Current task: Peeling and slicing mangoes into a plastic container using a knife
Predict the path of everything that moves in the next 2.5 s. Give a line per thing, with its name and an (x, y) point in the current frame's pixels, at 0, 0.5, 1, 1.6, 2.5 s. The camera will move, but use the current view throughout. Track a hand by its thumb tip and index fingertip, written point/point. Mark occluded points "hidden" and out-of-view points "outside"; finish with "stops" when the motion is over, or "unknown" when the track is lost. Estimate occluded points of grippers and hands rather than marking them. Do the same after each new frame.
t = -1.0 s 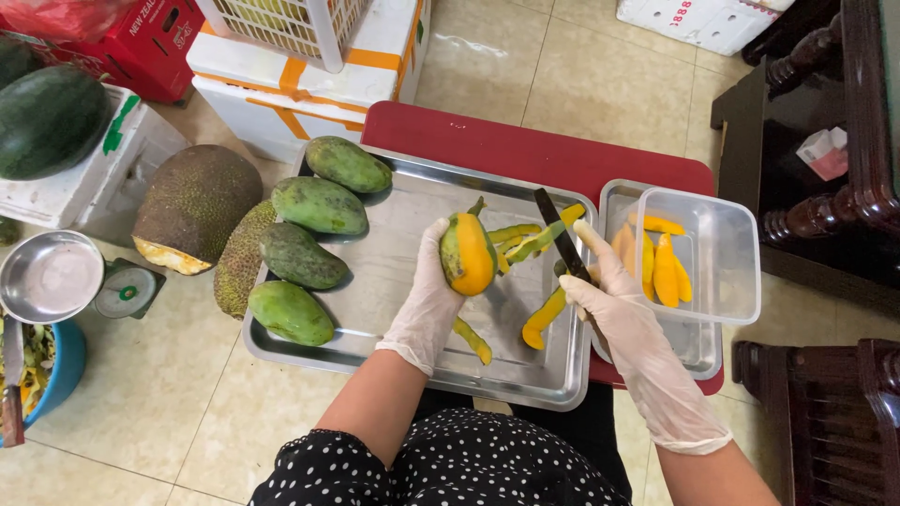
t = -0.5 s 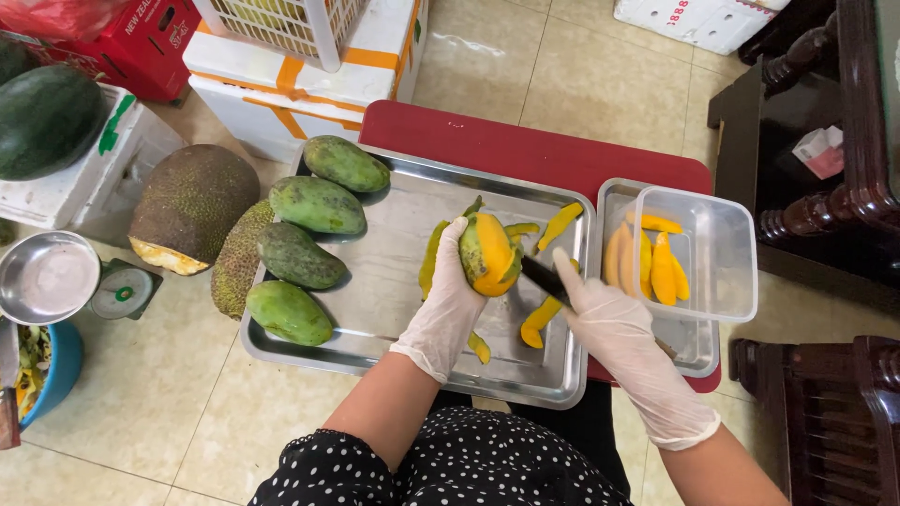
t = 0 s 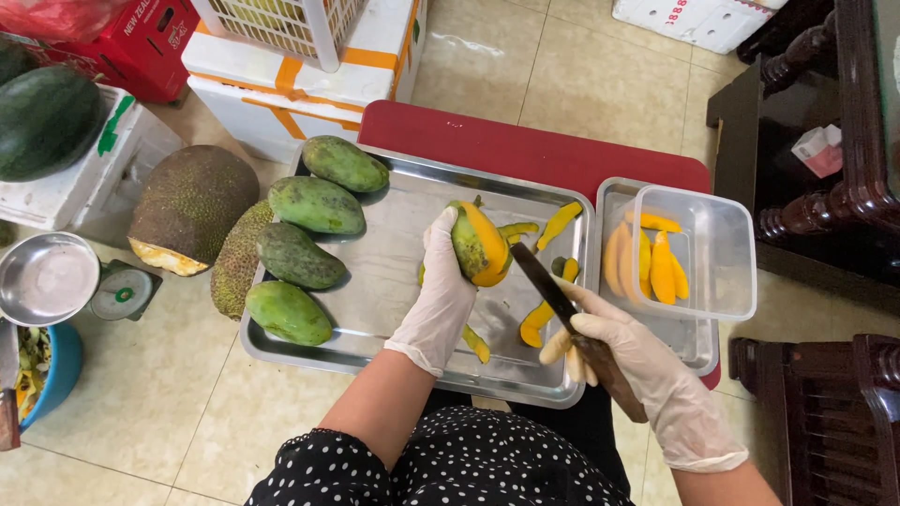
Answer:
dark-bladed knife with wooden handle: (574, 323) (579, 306) (556, 311) (552, 303) (527, 267)
left hand: (454, 205)/(449, 216) (455, 205)/(472, 217) (456, 212)/(474, 222) (464, 213)/(479, 221) (457, 210)/(489, 209)
right hand: (570, 321)/(548, 282) (570, 309)/(571, 256) (551, 328)/(562, 263) (547, 324)/(557, 261) (519, 280)/(528, 222)

